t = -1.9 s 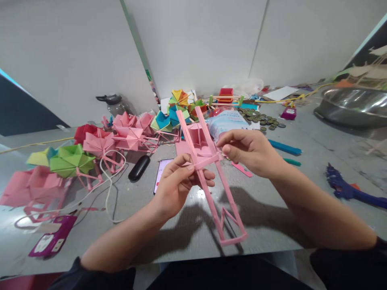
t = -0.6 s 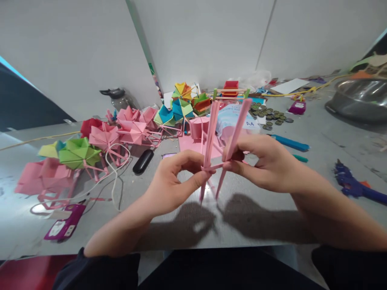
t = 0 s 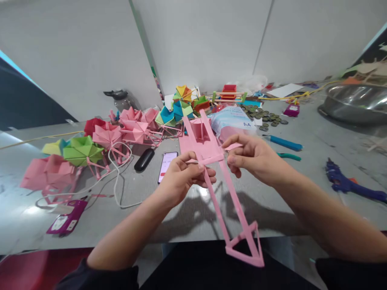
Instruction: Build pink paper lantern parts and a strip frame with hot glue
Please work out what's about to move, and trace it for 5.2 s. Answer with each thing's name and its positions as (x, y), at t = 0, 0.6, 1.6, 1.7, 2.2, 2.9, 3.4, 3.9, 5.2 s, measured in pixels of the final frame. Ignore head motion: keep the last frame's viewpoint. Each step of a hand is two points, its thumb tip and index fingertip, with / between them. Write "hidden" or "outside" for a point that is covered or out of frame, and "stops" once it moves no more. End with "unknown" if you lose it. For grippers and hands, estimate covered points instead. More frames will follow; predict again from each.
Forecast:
pink paper strip frame: (221, 187) (224, 197) (230, 203) (230, 203) (227, 202) (230, 203) (228, 203) (227, 198) (225, 200)
left hand: (208, 166)/(202, 163) (210, 180)/(211, 177) (215, 189)/(216, 188) (216, 190)/(216, 188) (215, 188)/(214, 186) (215, 183)/(214, 182) (213, 177)/(208, 183) (204, 168)/(203, 175) (212, 176)/(205, 186)
right hand: (222, 160)/(222, 153) (223, 174)/(223, 171) (228, 188)/(225, 191) (229, 190)/(224, 196) (227, 184)/(227, 192) (227, 180)/(223, 185) (225, 177)/(222, 181) (226, 175)/(224, 179) (224, 179)/(221, 182)

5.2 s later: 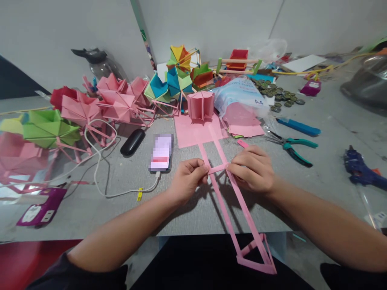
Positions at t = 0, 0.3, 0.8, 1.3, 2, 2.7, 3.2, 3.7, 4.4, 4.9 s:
pink paper strip frame: (230, 195) (228, 194) (226, 183) (205, 166) (188, 138) (190, 139) (194, 139) (191, 137) (186, 129) (189, 128)
left hand: (213, 166)/(204, 176) (208, 157)/(206, 175) (212, 164)/(206, 168) (184, 140)/(179, 149) (165, 132)/(163, 142) (167, 137)/(163, 133) (181, 143)/(181, 140) (198, 151)/(197, 146) (199, 160)/(206, 158) (201, 160)/(202, 154)
right hand: (229, 169)/(226, 173) (228, 167)/(226, 171) (224, 160)/(223, 162) (221, 152)/(225, 157) (248, 134)/(239, 144) (233, 151)/(241, 145) (228, 151)/(241, 139) (215, 156)/(214, 158) (210, 155)/(208, 133) (223, 146)/(221, 144)

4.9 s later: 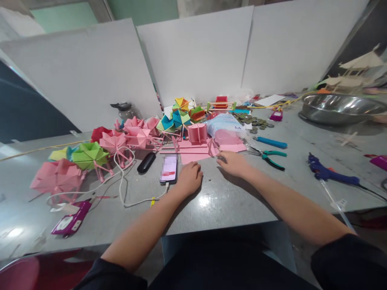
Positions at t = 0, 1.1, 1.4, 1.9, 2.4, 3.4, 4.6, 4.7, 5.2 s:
left hand: (201, 173)/(202, 169) (202, 165)/(198, 168) (199, 165)/(196, 167) (209, 168)/(207, 166) (209, 166)/(205, 157) (204, 163)/(205, 157) (204, 163)/(202, 156) stops
right hand: (218, 161)/(216, 160) (206, 172)/(207, 168) (209, 167)/(212, 164) (210, 165)/(211, 158) (214, 161)/(215, 156) (215, 163)/(210, 160) (218, 157)/(213, 152) (218, 158)/(214, 153) (218, 162)/(212, 156)

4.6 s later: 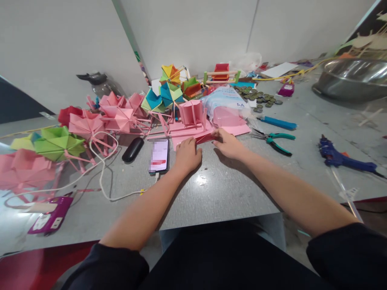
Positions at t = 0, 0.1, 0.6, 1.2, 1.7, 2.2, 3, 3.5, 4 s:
left hand: (199, 148)/(196, 140) (199, 148)/(196, 140) (198, 147)/(196, 141) (190, 142)/(192, 143) (186, 144)/(190, 136) (195, 144)/(195, 144) (201, 144)/(201, 146) (208, 142)/(206, 143) (206, 141)/(206, 142)
right hand: (215, 141)/(210, 135) (215, 142)/(210, 136) (215, 148)/(208, 140) (213, 140)/(211, 135) (213, 140)/(212, 134) (213, 138)/(213, 135) (211, 138)/(213, 130) (208, 134)/(216, 133) (212, 130)/(214, 134)

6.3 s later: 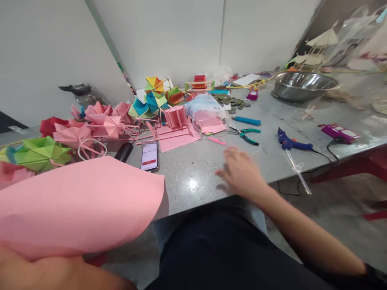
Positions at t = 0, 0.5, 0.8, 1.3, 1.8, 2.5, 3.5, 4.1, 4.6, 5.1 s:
right hand: (214, 172)/(220, 152) (229, 163)/(233, 165) (220, 183)/(218, 187) (251, 179)/(255, 174) (273, 183)/(273, 185) (270, 185)/(269, 185) (221, 202)/(215, 187) (222, 203)/(215, 189) (222, 203)/(215, 188) (227, 204)/(220, 196)

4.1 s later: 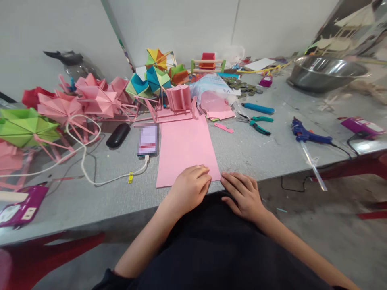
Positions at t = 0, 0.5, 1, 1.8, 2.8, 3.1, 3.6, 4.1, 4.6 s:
large pink paper sheet: (186, 151) (185, 151) (191, 152) stops
left hand: (209, 181)/(213, 181) (210, 181)/(212, 182) (213, 187)/(215, 186) (213, 188)/(215, 189) (216, 198)/(224, 190) stops
right hand: (225, 194)/(218, 179) (224, 194)/(218, 179) (231, 196)/(224, 187) (229, 198)/(221, 191) (227, 196)/(221, 189) (228, 196)/(221, 188) (226, 196)/(220, 186) (227, 196)/(220, 186) (224, 197)/(218, 183)

